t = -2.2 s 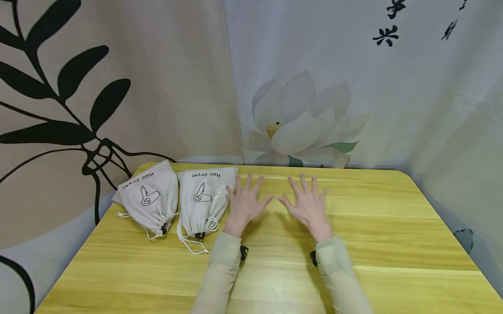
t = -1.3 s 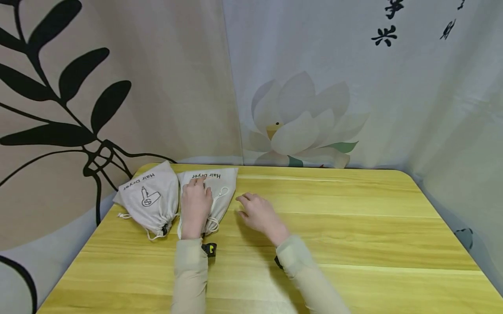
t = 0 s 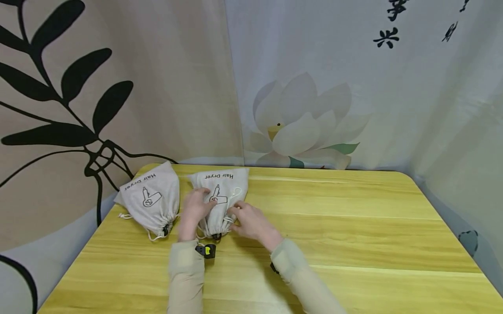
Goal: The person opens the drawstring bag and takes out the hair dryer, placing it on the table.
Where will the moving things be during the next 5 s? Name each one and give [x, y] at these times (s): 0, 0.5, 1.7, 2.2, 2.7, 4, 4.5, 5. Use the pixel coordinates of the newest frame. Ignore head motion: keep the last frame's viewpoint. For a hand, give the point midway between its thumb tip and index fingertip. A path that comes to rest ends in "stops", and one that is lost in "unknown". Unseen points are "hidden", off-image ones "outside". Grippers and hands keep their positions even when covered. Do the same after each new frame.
beige drawstring hair dryer bag: [219, 198] [235, 196] [273, 194] [280, 194] [280, 194] [280, 186] stops
white hair dryer with black cord: [217, 236] [234, 234] [273, 233] [281, 233] [281, 233] [280, 218] stops
left hand: [208, 196] [224, 194] [261, 197] [270, 208] [269, 224] [268, 214] [268, 213] [263, 210]
right hand: [223, 221] [239, 220] [275, 222] [283, 223] [282, 225] [282, 212] [284, 212] [287, 209]

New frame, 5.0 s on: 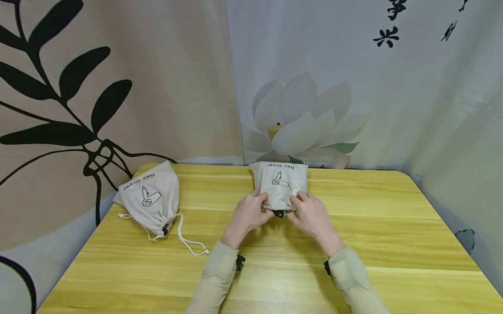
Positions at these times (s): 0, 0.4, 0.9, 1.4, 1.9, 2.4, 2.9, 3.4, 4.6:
right hand: [287, 208] [291, 209] [294, 210] [292, 206] [291, 210] [292, 211] [294, 210] [299, 210] [302, 211]

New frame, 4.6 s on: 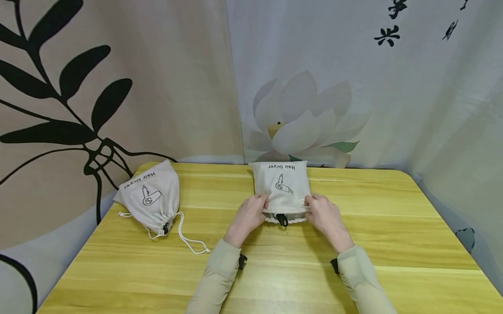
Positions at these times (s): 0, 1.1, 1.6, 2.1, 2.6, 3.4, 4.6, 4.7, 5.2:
beige drawstring hair dryer bag: [282, 188] [283, 189] [282, 189] [283, 187] [283, 185] [284, 186] [286, 201] stops
white hair dryer with black cord: [281, 219] [281, 219] [281, 219] [281, 219] [278, 207] [281, 209] [305, 227] stops
left hand: [258, 211] [252, 212] [256, 210] [262, 205] [265, 201] [266, 209] [252, 183] stops
right hand: [303, 210] [312, 212] [312, 210] [285, 220] [272, 207] [277, 210] [300, 226] stops

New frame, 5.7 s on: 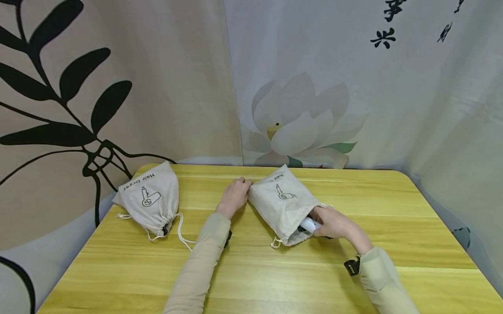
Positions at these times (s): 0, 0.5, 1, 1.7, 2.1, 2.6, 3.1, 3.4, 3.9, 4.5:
left hand: [246, 187] [253, 188] [257, 188] [258, 190] [259, 191] [260, 192] [257, 193] [257, 194] [264, 200] [267, 207]
right hand: [306, 224] [296, 223] [299, 224] [304, 224] [306, 225] [310, 224] [316, 227] [318, 228] stops

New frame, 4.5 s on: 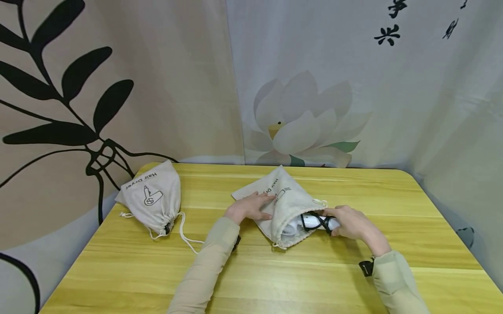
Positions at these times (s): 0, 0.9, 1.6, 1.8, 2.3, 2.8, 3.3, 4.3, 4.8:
beige drawstring hair dryer bag: [279, 203] [275, 199] [266, 197] hidden hidden hidden [262, 197] hidden hidden
white hair dryer with black cord: [308, 223] [304, 226] [314, 228] [318, 229] [330, 224] [338, 205] [358, 189] [367, 188] [369, 190]
right hand: [321, 224] [330, 229] [344, 234] [348, 234] [360, 234] [363, 225] [369, 216] [368, 212] [359, 204]

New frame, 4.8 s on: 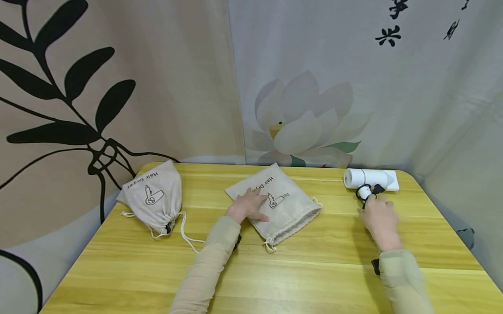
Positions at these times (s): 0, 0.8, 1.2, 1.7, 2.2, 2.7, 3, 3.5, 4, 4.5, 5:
beige drawstring hair dryer bag: hidden [283, 207] [283, 208] [284, 207] [286, 208] [293, 206] [299, 204] [310, 204] [315, 203] [319, 202] [320, 202]
beige drawstring hair dryer bag: [153, 195] [153, 195] [153, 195] [153, 195] [153, 195] [153, 195] [153, 195] [154, 195] [155, 194] [166, 191] [178, 188]
right hand: [360, 205] [287, 214] [283, 222] [283, 224] [287, 223] [292, 222] [297, 220] [307, 219] [311, 219] stops

